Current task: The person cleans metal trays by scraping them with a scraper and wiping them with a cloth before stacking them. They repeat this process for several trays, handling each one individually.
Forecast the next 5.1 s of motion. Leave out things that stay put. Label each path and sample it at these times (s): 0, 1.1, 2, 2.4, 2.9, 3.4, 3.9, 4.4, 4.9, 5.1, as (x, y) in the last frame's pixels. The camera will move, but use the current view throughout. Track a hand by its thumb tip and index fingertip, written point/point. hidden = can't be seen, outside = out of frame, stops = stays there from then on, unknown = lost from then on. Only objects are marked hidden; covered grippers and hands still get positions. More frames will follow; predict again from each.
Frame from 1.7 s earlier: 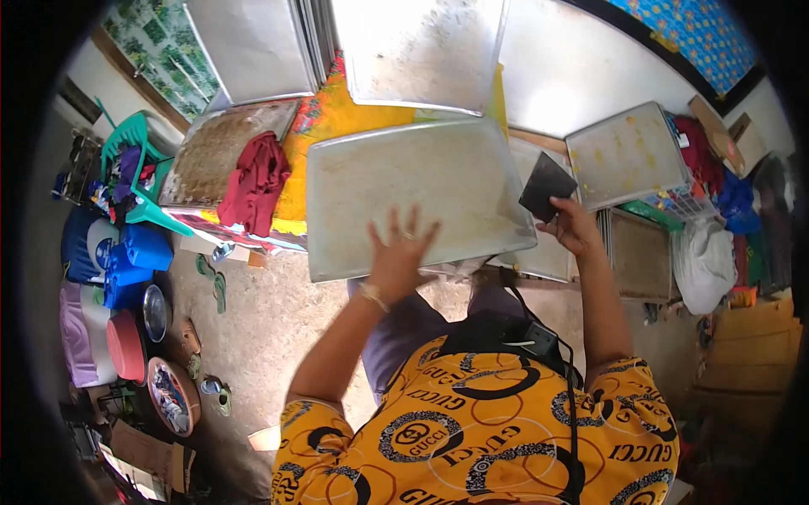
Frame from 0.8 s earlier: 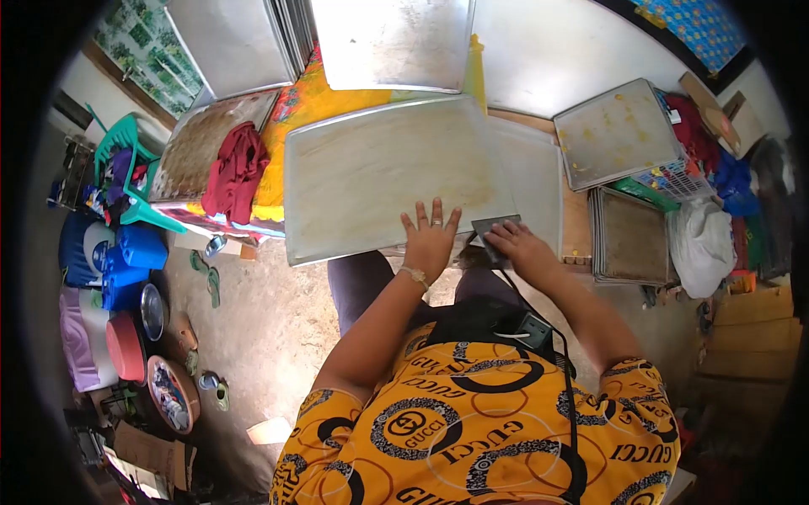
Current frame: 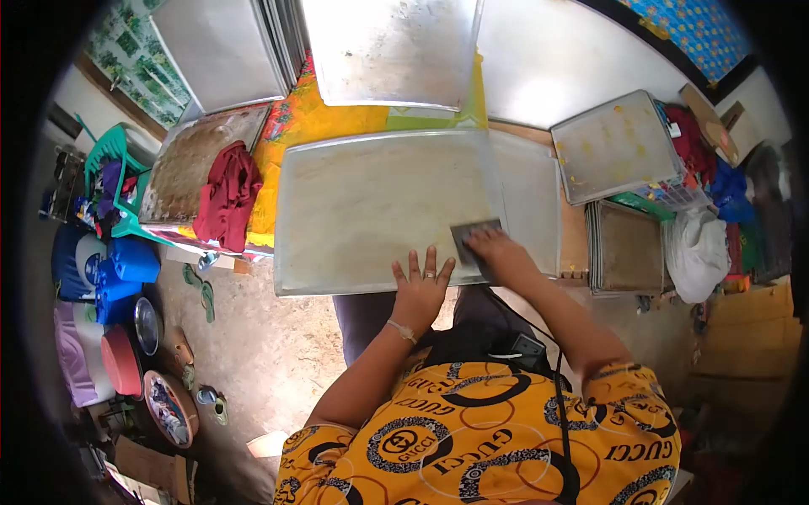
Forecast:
flat dark square scraper: (478, 242) (475, 223) (462, 171) (482, 279) (468, 230) (448, 154) (435, 227) (434, 268) (412, 180) (417, 234)
left hand: (436, 284)/(450, 257) (435, 285)/(451, 259) (432, 286)/(448, 257) (433, 284)/(448, 256) (433, 284)/(448, 257) (431, 284)/(448, 257) (378, 282)/(388, 250) stops
right hand: (484, 249)/(466, 231) (486, 235)/(467, 217) (474, 189)/(456, 171) (494, 292)/(474, 273) (478, 243)/(460, 223) (460, 164)/(444, 151) (449, 237)/(430, 223) (448, 278)/(424, 264) (421, 191)/(402, 178) (431, 241)/(408, 225)

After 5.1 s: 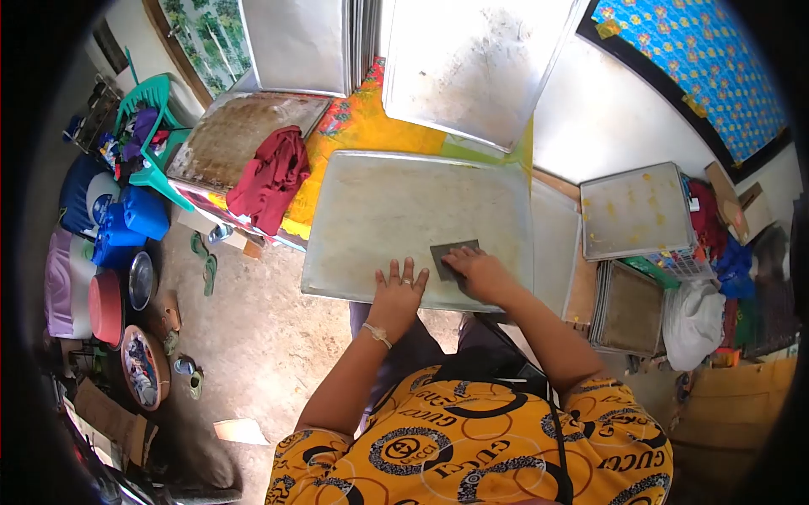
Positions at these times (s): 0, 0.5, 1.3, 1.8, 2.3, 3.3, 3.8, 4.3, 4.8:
flat dark square scraper: (455, 259) (441, 239) (481, 228) (441, 177) (404, 188) (338, 183) (345, 173) (456, 185) (508, 251)
left hand: (411, 295)/(424, 269) (407, 302)/(419, 264) (339, 300)/(331, 267) stops
right hand: (467, 269)/(448, 248) (448, 248)/(434, 231) (475, 248)/(471, 236) (435, 197)/(432, 191) (409, 205)/(399, 196) (344, 191)/(338, 189) (357, 179)/(344, 175) (467, 198)/(451, 186) (511, 270)/(500, 256)

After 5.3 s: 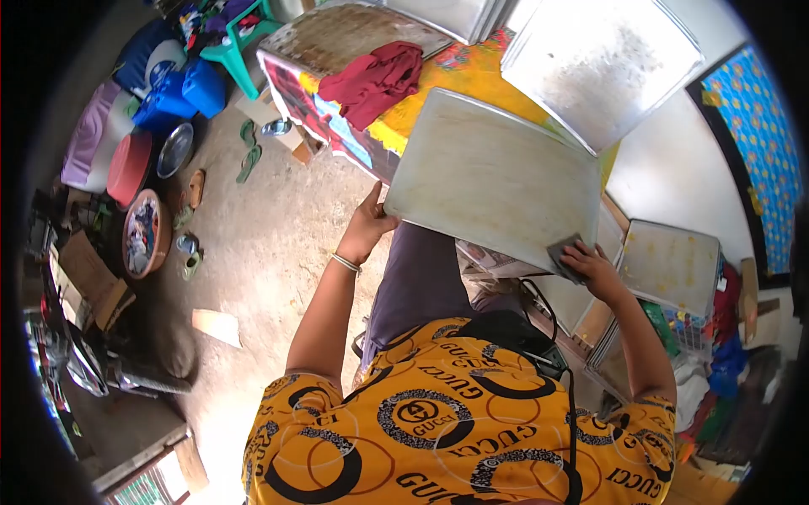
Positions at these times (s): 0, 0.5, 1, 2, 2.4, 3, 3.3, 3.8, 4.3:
large rectangular metal baking tray: (496, 179) (497, 174) (488, 166) (510, 179) (515, 188) (510, 186) (545, 203) stops
flat dark square scraper: (569, 258) (423, 187) (445, 201) (548, 240) (499, 233) (568, 221) (577, 229) (578, 232) (566, 229)
left hand: (398, 216)/(380, 186) (386, 216)/(397, 192) (377, 192)/(399, 191) (391, 187)/(400, 189) (391, 186)/(402, 186) (406, 143)/(399, 144) (500, 161)/(489, 157) (490, 198)/(513, 179) (490, 201)/(510, 183)
right hand: (577, 274)/(560, 256) (456, 196)/(421, 198) (472, 208)/(440, 212) (556, 255)/(542, 233) (511, 247)/(500, 235) (558, 229)/(558, 221) (565, 235)/(563, 235) (564, 239)/(564, 232) (545, 228)/(545, 223)

